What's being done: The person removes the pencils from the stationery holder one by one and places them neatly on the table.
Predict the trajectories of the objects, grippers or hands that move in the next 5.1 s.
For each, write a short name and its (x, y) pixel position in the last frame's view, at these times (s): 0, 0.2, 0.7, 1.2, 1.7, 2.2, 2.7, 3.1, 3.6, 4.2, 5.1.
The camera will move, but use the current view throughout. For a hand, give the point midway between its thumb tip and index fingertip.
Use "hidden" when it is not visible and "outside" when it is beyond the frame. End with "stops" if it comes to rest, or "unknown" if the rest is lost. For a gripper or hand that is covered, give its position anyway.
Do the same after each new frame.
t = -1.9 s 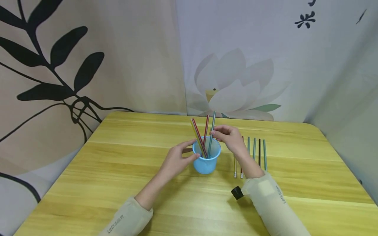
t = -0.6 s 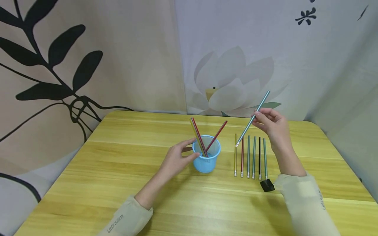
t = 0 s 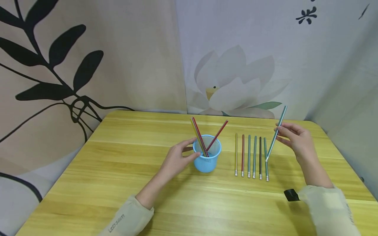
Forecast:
teal pencil: (276, 133) (282, 139) (277, 150) (275, 157) (274, 158) stops
red pencil: (216, 136) (216, 136) (216, 136) (216, 136) (216, 136) (216, 136) (216, 136) (216, 136) (216, 136) (216, 133) (218, 128)
right hand: (274, 126) (277, 131) (273, 141) (270, 148) (270, 150) (270, 148) (261, 137) (242, 130) (225, 130) (214, 134) (217, 127)

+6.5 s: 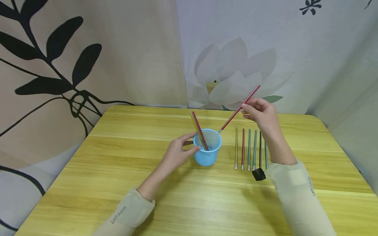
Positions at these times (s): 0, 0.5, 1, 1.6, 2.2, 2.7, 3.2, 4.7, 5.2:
red pencil: (239, 109) (251, 108) (264, 110) (275, 118) (280, 128) (284, 135) (285, 141) (284, 148) (282, 150)
right hand: (239, 105) (250, 104) (263, 105) (273, 111) (277, 119) (279, 125) (280, 131) (278, 139) (277, 141)

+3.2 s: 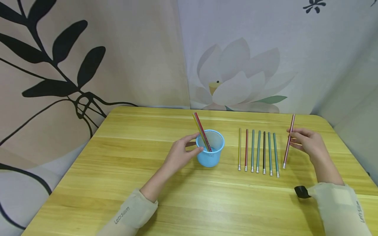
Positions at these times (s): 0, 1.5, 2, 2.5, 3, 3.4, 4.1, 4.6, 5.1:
red pencil: (289, 142) (288, 149) (287, 151) (285, 153) (284, 154) stops
right hand: (284, 132) (282, 140) (281, 141) (280, 143) (278, 144) (277, 145) (277, 146) (278, 145) (279, 143)

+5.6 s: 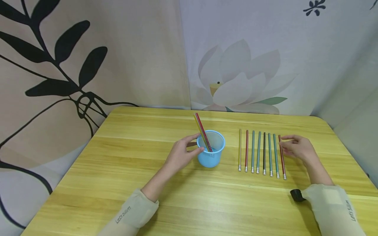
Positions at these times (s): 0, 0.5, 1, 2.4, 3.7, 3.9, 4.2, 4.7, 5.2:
red pencil: (204, 132) (204, 132) (204, 132) (204, 132) (205, 131) (207, 131) (207, 129) (210, 126) (215, 122)
right hand: (276, 140) (271, 137) (262, 132) (218, 126) (200, 127) (200, 126) (202, 124) (206, 120) (211, 114)

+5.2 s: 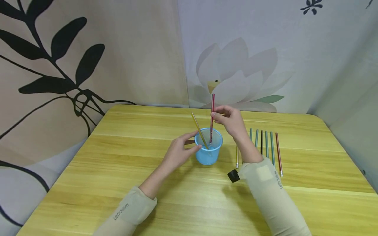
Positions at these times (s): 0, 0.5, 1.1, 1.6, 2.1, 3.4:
red pencil: (211, 121) (221, 113) (235, 106) (253, 106) (269, 111) (290, 127)
right hand: (209, 113) (218, 105) (234, 98) (251, 97) (268, 101) (287, 117)

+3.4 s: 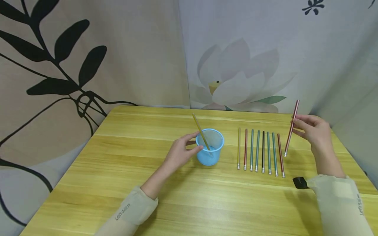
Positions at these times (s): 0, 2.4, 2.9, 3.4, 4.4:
red pencil: (292, 128) hidden hidden hidden (287, 156)

